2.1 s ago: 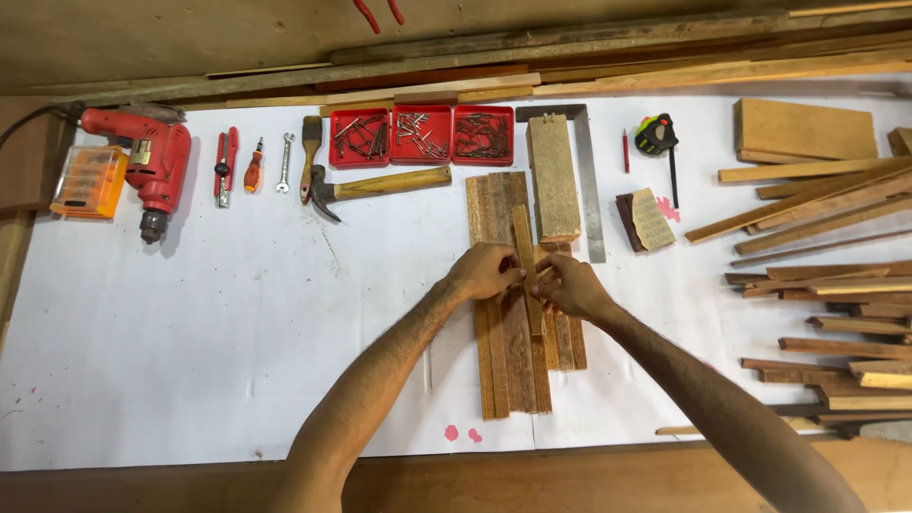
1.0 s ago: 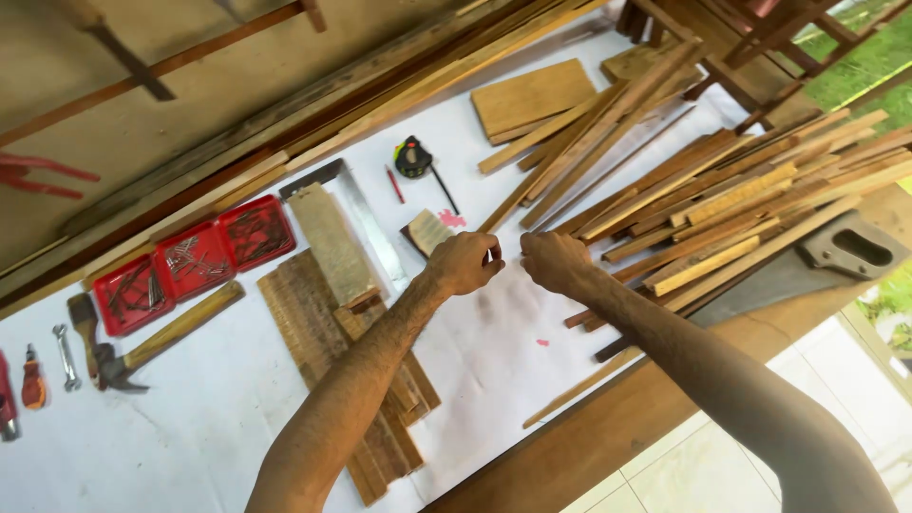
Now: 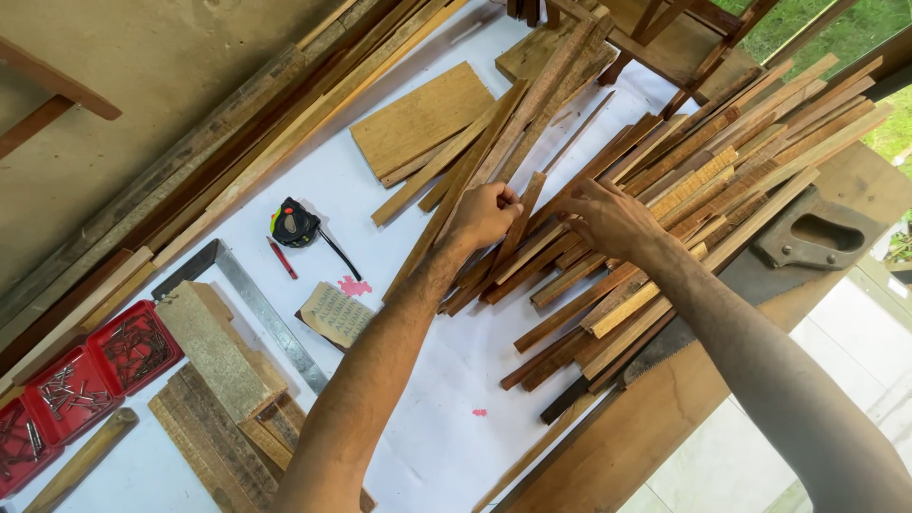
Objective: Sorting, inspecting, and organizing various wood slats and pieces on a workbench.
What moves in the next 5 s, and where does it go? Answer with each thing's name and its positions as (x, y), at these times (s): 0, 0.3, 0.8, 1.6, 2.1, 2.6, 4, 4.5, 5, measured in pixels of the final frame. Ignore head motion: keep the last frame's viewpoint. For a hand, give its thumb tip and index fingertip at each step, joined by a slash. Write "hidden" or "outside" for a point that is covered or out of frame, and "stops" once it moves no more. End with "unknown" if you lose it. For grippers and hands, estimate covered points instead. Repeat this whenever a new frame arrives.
short pale-edged wood slat: (520, 224) (524, 208) (594, 154) (636, 179) (633, 176) (626, 181) hidden hidden hidden
long flat wood slat: hidden hidden hidden (563, 171) (536, 161) (536, 182) (522, 180) (516, 187) (514, 194)
left hand: (521, 209)/(515, 206) (529, 183)/(526, 182) (551, 205)/(541, 185) (540, 203)/(536, 184) (508, 183)/(509, 166) (523, 207)/(524, 180) (550, 235)/(536, 214) (537, 220)/(529, 219) (536, 230)/(524, 210)
right hand: (563, 228)/(555, 210) (564, 210)/(560, 193) (596, 156)/(589, 157) (647, 157)/(647, 159) (643, 155)/(653, 144) (648, 155)/(662, 116) (583, 157)/(575, 146) (619, 159)/(578, 146) (654, 192)/(625, 179)

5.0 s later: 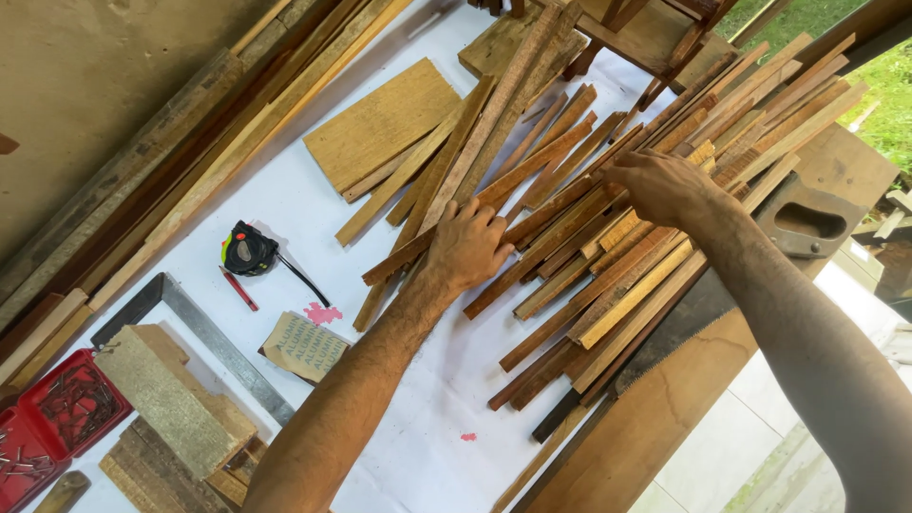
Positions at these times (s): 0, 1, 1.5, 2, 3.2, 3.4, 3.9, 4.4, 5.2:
short light-brown wood slat: outside outside outside outside outside outside (321, 512) (325, 495) (268, 471)
short flat brown wood slat: hidden (561, 162) (490, 196) (354, 318) (354, 443) (352, 446) (350, 451) (345, 454) (288, 455)
left hand: (512, 248)/(498, 226) (524, 219)/(511, 216) (485, 244)/(477, 236) (315, 395)/(312, 384) outside outside outside outside (418, 462)/(423, 451)
right hand: (633, 200)/(602, 187) (590, 166)/(583, 160) (486, 193)/(484, 183) (326, 339)/(329, 328) (309, 509)/(317, 490) outside/(315, 492) outside/(314, 497) outside/(307, 509) (453, 418)/(446, 400)

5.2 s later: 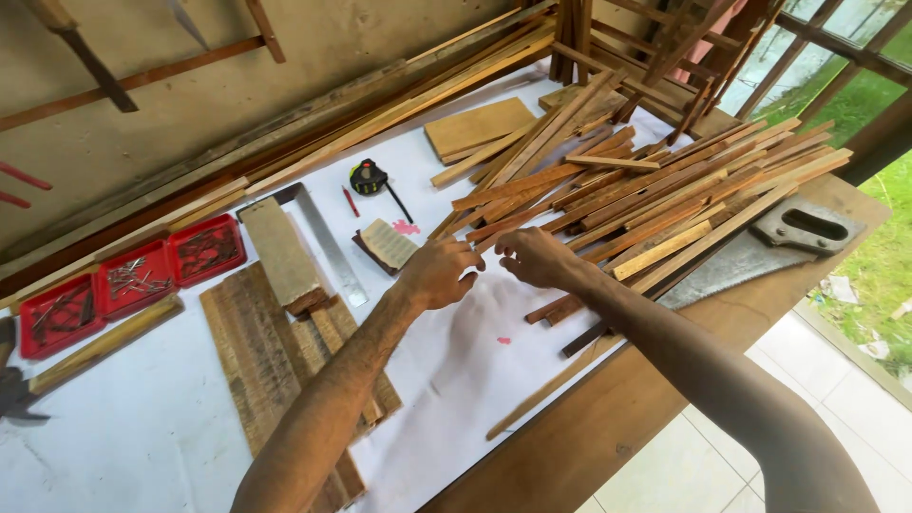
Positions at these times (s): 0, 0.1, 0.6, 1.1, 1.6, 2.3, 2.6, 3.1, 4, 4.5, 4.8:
short pale-edged wood slat: (613, 162) (613, 162) (613, 162) (611, 147) (627, 155) (645, 127) (623, 155) (617, 143) stops
long flat wood slat: (520, 185) (520, 185) (520, 185) (520, 185) (545, 172) (567, 153) (557, 174) (558, 194) (330, 337) (295, 372) (298, 366)
left hand: (474, 276)/(479, 270) (501, 259)/(506, 252) (567, 201)/(560, 186) (569, 190)/(561, 189) (565, 166)/(566, 146) (571, 146)/(567, 148) (571, 154)/(569, 157) (575, 165)/(568, 168) (318, 315)/(300, 291) (283, 359)/(265, 338) (276, 351)/(258, 336)
right hand: (503, 263)/(498, 255) (530, 241)/(525, 236) (606, 179)/(603, 169) (612, 167)/(623, 140) (616, 163)/(617, 161) (640, 128)/(650, 121) (622, 142)/(635, 136) (577, 142)/(581, 151) (308, 295)/(313, 281) (284, 335)/(287, 316) (284, 317)/(288, 300)

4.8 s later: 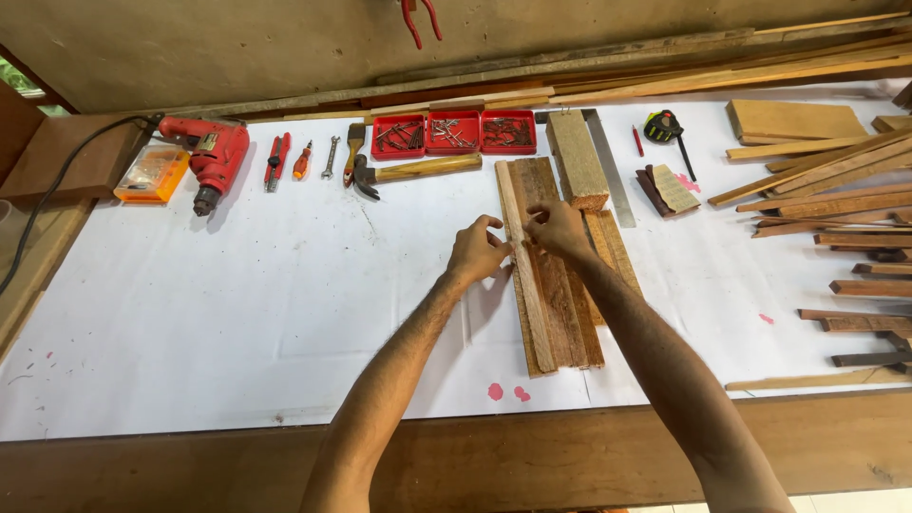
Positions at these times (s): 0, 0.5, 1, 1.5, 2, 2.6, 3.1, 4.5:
long flat wood slat: (524, 266) (515, 262) (518, 262) (507, 254) (507, 254) (507, 254) hidden hidden
left hand: (514, 245)/(498, 227) (523, 250)/(506, 223) (522, 255)/(510, 234) (602, 222)/(599, 207) (776, 222)/(769, 213) (880, 213)/(880, 197) outside (898, 217)/(891, 206)
right hand: (526, 222)/(530, 210) (523, 236)/(522, 230) (523, 234)/(523, 230) (621, 225)/(620, 215) (826, 228)/(822, 223) outside outside outside

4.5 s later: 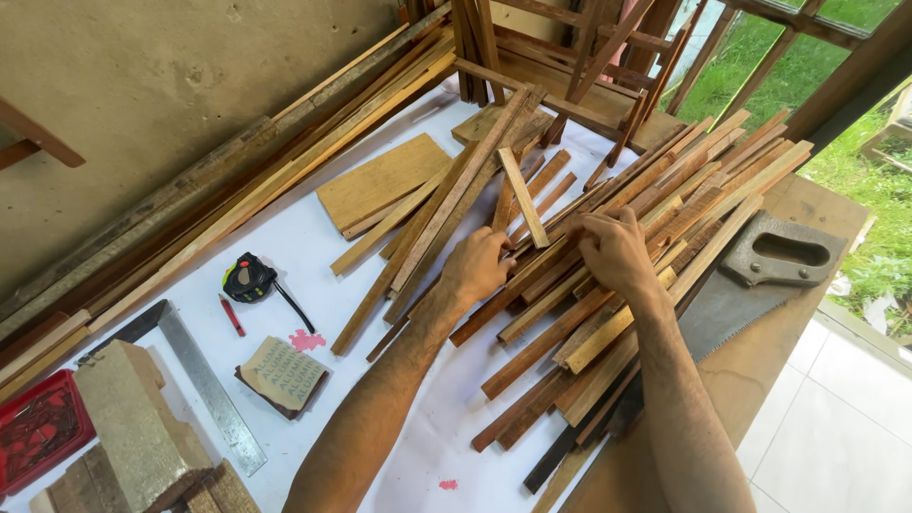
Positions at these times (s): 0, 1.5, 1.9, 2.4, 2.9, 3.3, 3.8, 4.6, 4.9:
short pale-edged wood slat: (523, 197) (523, 197) (513, 183) (504, 180) (501, 192) (502, 222) stops
short dark-brown wood slat: hidden hidden hidden hidden hidden (542, 208) (551, 206) (383, 351) (245, 504)
left hand: (515, 264)/(507, 249) (483, 250)/(475, 220) (524, 240)/(527, 231) (522, 244)/(510, 228) (514, 253)/(508, 229) (508, 219)/(496, 220) (490, 235)/(488, 239) (392, 441)/(387, 420) outside
right hand: (587, 238)/(571, 231) (574, 237)/(567, 229) (529, 254)/(529, 235) (541, 236)/(540, 231) (557, 236)/(550, 232) (560, 233)/(557, 214) (550, 226)/(556, 214) (397, 362)/(393, 361) outside

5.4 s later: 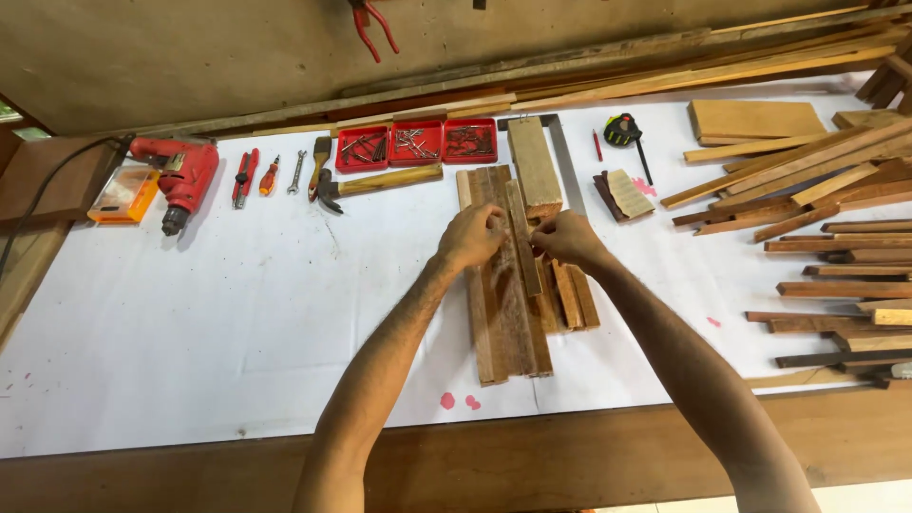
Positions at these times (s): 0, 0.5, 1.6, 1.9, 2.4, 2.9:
short dark-brown wood slat: (523, 238) (559, 278) (554, 283) hidden hidden hidden
wide rectangular wooden board: (757, 120) (757, 120) (757, 120) (757, 120) (748, 116) (737, 117)
left hand: (506, 233)/(500, 215) (538, 280)/(536, 258) (707, 152)/(702, 141) (718, 133)/(712, 123) (711, 117)/(707, 102) (722, 106)/(708, 86)
right hand: (533, 239)/(533, 247) (565, 280)/(570, 287) (729, 158)/(737, 155) (735, 137)/(749, 131) (757, 121)/(774, 114) (757, 111)/(793, 103)

